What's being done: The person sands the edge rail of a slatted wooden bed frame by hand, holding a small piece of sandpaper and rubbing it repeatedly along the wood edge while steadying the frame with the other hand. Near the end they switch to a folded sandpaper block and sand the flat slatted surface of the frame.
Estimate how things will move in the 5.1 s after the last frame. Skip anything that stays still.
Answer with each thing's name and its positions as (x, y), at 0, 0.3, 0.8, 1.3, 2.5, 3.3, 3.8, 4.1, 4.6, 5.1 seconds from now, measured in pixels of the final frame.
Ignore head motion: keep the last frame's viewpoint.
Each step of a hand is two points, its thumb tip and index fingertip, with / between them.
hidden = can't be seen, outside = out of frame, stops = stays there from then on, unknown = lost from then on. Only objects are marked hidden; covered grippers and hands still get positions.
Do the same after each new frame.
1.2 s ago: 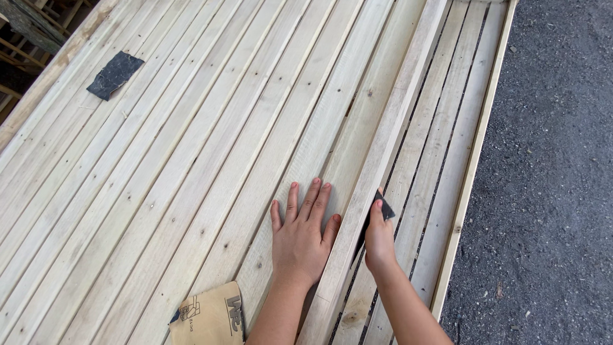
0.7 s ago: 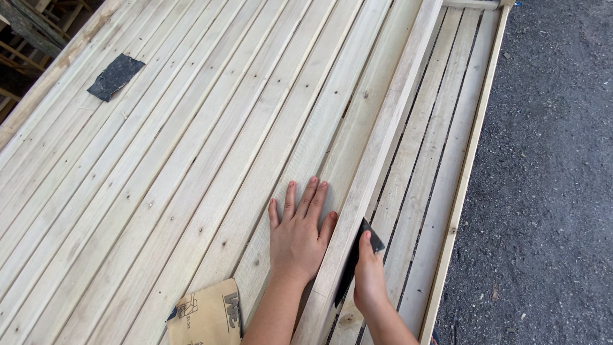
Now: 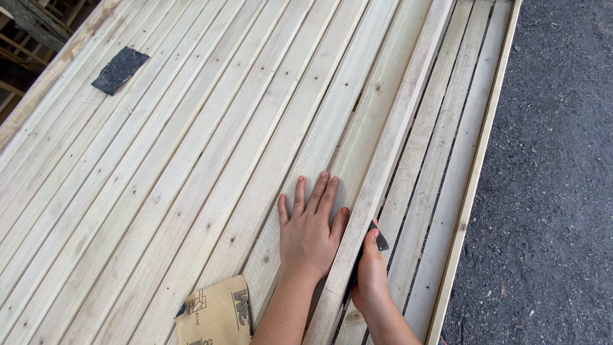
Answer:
sandpaper sheet with black grit and tan backing: (379, 241) (378, 237) (401, 170) (407, 156) (417, 129) (371, 241) (366, 201) (382, 251) (350, 338) outside
left hand: (346, 210)/(334, 179) (347, 206)/(334, 176) (350, 200)/(335, 170) (351, 201)/(336, 170) (351, 198)/(336, 168) (350, 196)/(336, 166) (322, 234)/(310, 204) (298, 283)/(285, 249) outside/(255, 321) outside
right hand: (378, 221)/(366, 209) (376, 218)/(370, 204) (402, 155)/(385, 142) (404, 141)/(383, 134) (416, 112)/(400, 100) (364, 225)/(382, 194) (349, 190)/(374, 151) (318, 262)/(323, 221) outside/(287, 320) outside

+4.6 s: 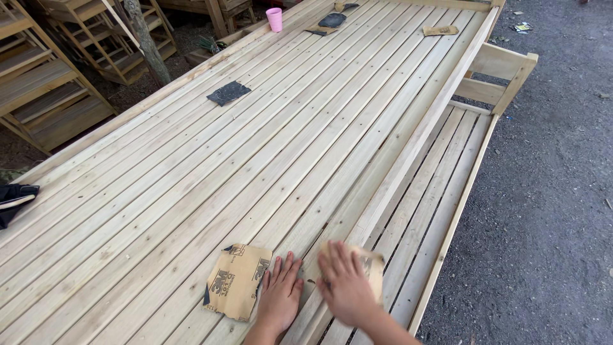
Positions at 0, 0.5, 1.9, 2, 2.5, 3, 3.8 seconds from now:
sandpaper sheet with black grit and tan backing: (362, 268) (341, 281) (309, 294) (305, 292) (307, 303) (323, 279) (306, 290)
left hand: (300, 279)/(298, 258) (277, 319)/(270, 296) (265, 316)/(240, 309) (259, 322)/(236, 315) (252, 327)/(230, 317) (248, 334)/(221, 326) (247, 331)/(225, 325)
right hand: (319, 282)/(323, 255) (316, 322)/(295, 281) (304, 331)/(272, 319) (304, 324)/(271, 311) (295, 335)/(265, 317) (324, 306)/(297, 278) (307, 322)/(275, 298)

